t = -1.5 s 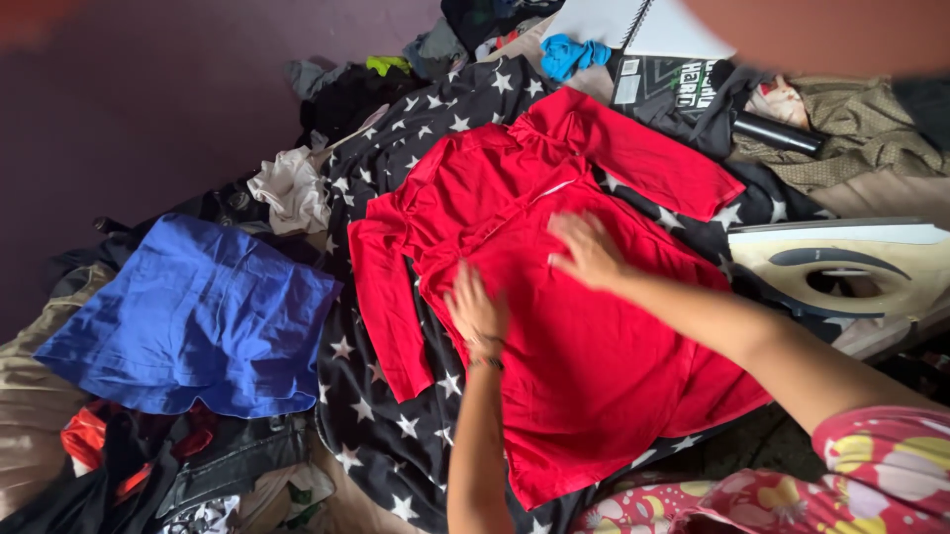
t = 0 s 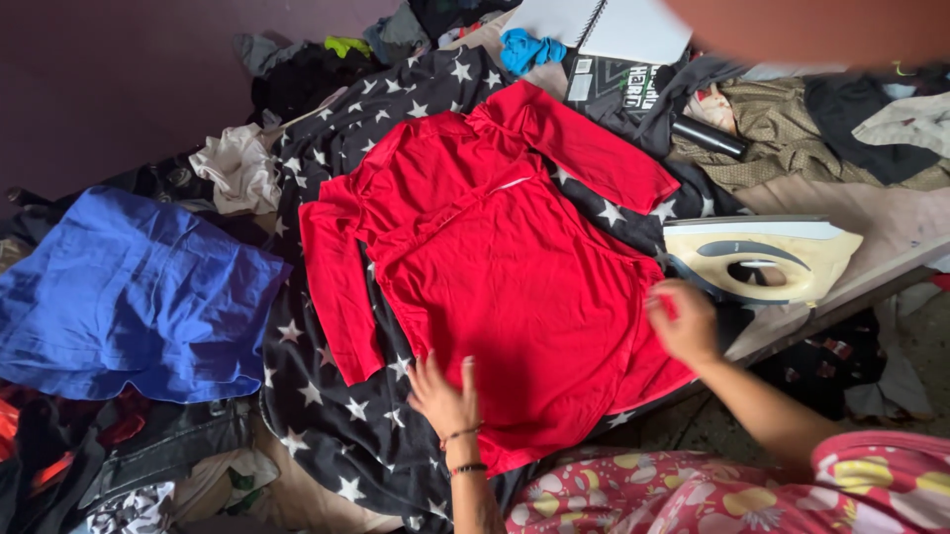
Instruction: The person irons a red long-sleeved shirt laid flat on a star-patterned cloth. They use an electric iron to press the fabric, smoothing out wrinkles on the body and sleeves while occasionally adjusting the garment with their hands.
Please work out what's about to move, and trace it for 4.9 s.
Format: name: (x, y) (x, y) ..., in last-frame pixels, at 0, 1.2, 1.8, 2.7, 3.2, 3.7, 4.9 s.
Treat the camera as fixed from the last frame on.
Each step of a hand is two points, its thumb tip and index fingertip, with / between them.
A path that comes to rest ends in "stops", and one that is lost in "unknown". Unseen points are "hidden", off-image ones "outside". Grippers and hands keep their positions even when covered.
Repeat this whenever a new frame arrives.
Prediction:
cream and blue electric iron: (760, 260) (679, 228) (524, 345) (539, 280) (537, 313) (572, 268) (522, 346)
left hand: (473, 358)/(434, 347) (550, 370)/(531, 352) (428, 424)/(456, 418) (435, 413)/(460, 418) (432, 411)/(461, 416) (437, 404)/(462, 414) (416, 424)/(450, 431)
right hand: (653, 303)/(657, 295) (691, 247)/(717, 218) (509, 362)/(514, 327) (516, 290)/(537, 257) (514, 324)/(532, 294) (545, 267)/(571, 244) (515, 369)/(495, 323)

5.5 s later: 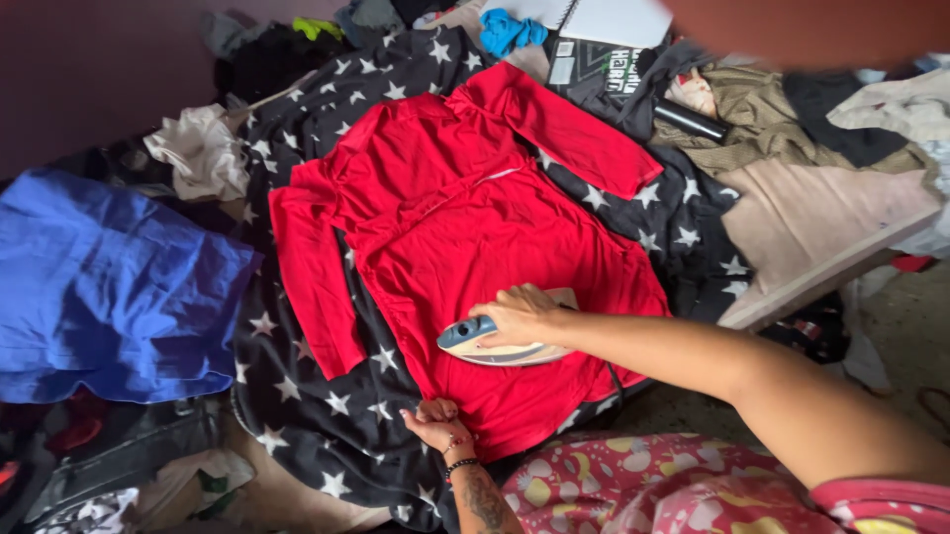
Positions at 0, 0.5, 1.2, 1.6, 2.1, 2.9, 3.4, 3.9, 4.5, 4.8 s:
cream and blue electric iron: (509, 334) (533, 288) (562, 250) (512, 314) (519, 327) (490, 341) (489, 302) (528, 273) (538, 278) (478, 277)
left hand: (402, 412)/(436, 420) (413, 402)/(437, 415) (430, 394)/(448, 397) (436, 391)/(450, 395) (469, 381)/(472, 396) (420, 406)/(419, 412) (430, 414)/(424, 420) (513, 369)/(477, 341) (489, 355)/(455, 327) (483, 371)/(461, 350)
right hand: (482, 346)/(478, 314) (494, 290)/(499, 260) (532, 245)/(537, 209) (494, 330)/(477, 294) (526, 342)/(484, 316) (482, 339)/(458, 332) (476, 307)/(456, 286) (521, 281)/(518, 240) (532, 280)/(519, 241) (464, 297)/(448, 262)

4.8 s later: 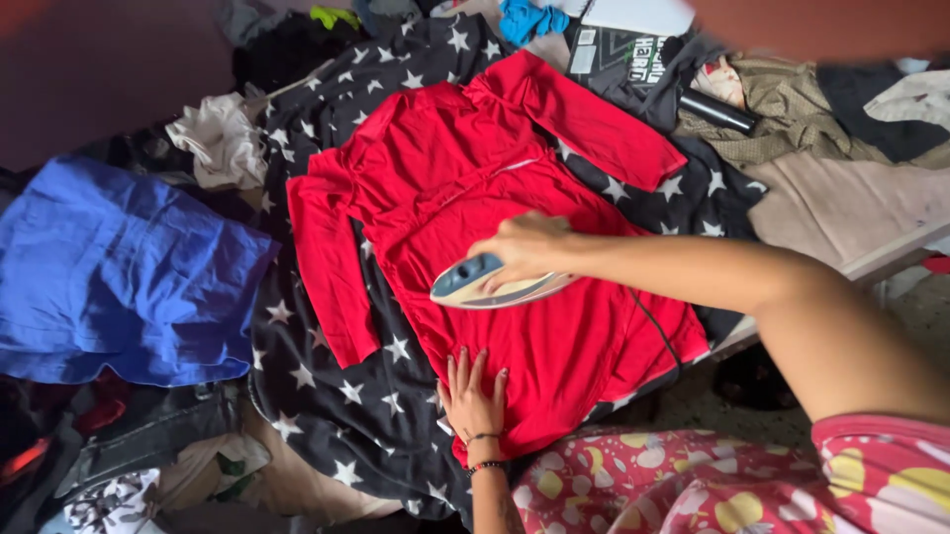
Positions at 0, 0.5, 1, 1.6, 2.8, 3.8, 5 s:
cream and blue electric iron: (503, 276) (482, 278) (522, 231) (500, 274) (493, 255) (557, 213) (555, 221)
left hand: (505, 371)/(483, 349) (513, 388)/(487, 363) (518, 397)/(492, 372) (515, 399)/(487, 372) (517, 358)/(446, 339) (522, 361)/(450, 339) (510, 354)/(439, 342)
right hand: (489, 296)/(474, 260) (452, 292)/(452, 256) (487, 234)/(494, 203) (470, 286)/(468, 250) (461, 262)/(465, 231) (517, 212)/(525, 179) (533, 211)/(546, 176)

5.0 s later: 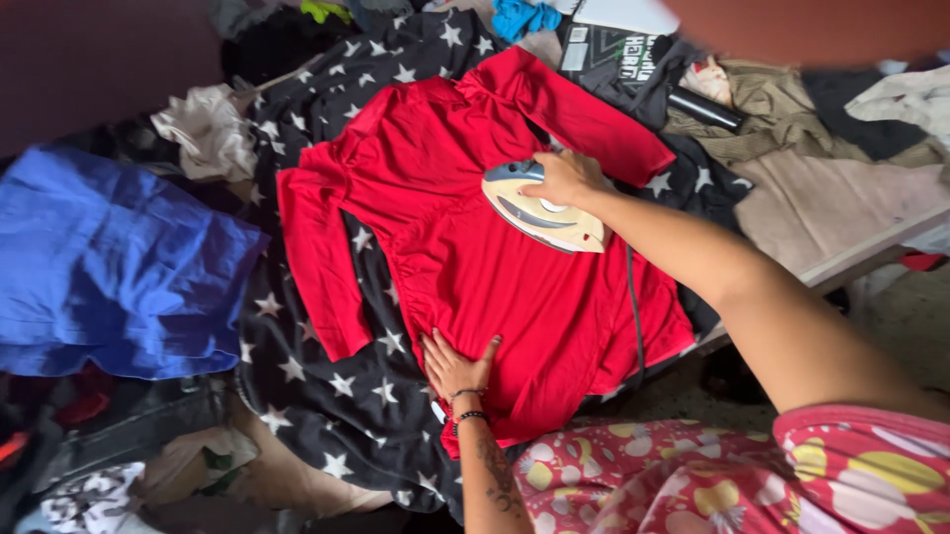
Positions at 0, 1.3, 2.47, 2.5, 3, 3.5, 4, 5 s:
cream and blue electric iron: (545, 206) (612, 246) (616, 297) (616, 297) (639, 270) (603, 325) (638, 278) (605, 343)
left hand: (499, 339)/(429, 328) (540, 298)/(520, 276) (565, 383)/(514, 328) (565, 384)/(513, 328) (565, 387)/(511, 330) (564, 385)/(503, 330) (565, 389)/(503, 329) (560, 395)/(497, 328)
right hand: (523, 196)/(535, 162) (605, 247)/(601, 197) (596, 300)/(590, 265) (595, 299)/(589, 265) (615, 261)/(619, 224) (576, 329)/(568, 290) (612, 268)/(617, 231) (580, 348)/(600, 315)

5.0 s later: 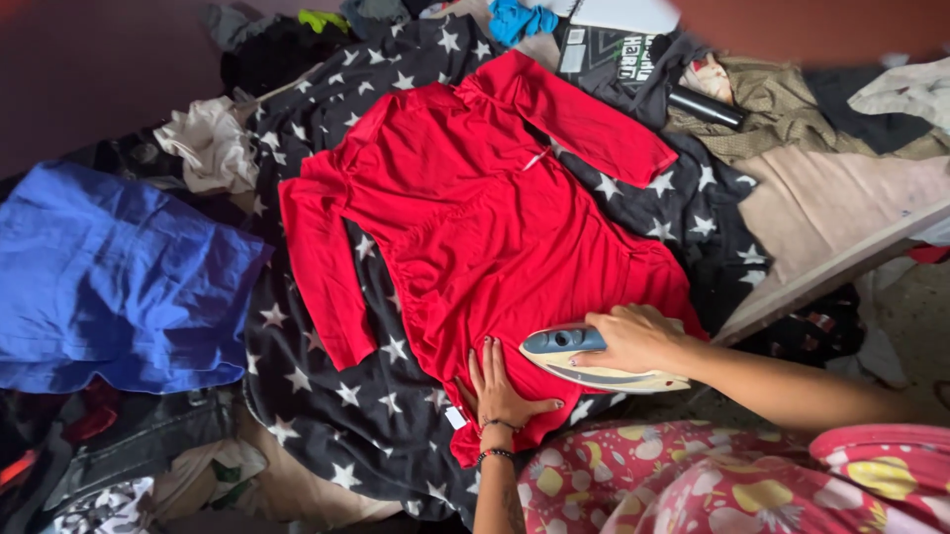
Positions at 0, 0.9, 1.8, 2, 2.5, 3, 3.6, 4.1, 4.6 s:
cream and blue electric iron: (604, 356) (652, 281) (586, 338) (602, 313) (659, 273) (650, 316) (682, 269) (611, 343) (610, 332)
left hand: (560, 408)/(493, 340) (560, 404)/(491, 336) (558, 399)/(488, 335) (556, 400)/(490, 335) (546, 387)/(492, 335) (494, 324)/(456, 297) (641, 326)/(590, 284) (571, 400)/(502, 329) (562, 404)/(489, 329)
right hand: (578, 362)/(598, 327) (623, 264)/(652, 243) (561, 337)/(591, 320) (575, 302)/(608, 292) (635, 254)/(665, 253) (629, 301)/(664, 290) (667, 255)/(693, 254) (588, 345)/(588, 314) (581, 326)/(609, 303)

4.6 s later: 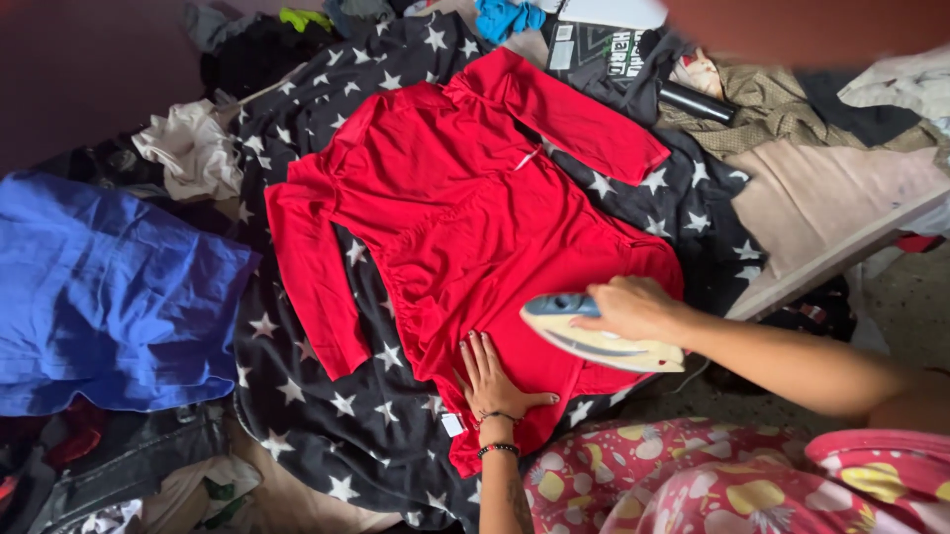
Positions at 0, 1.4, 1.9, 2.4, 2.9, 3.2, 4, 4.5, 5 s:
cream and blue electric iron: (603, 331) (588, 338) (644, 282) (617, 302) (575, 347) (594, 315) (646, 274) (573, 346) (593, 330)
right hand: (574, 325)/(601, 302) (563, 330)/(587, 306) (618, 255)/(650, 246) (596, 291)/(626, 272) (547, 349)/(567, 324) (567, 304)/(589, 281) (627, 261)/(649, 247) (554, 344)/(574, 315) (568, 319)/(594, 291)

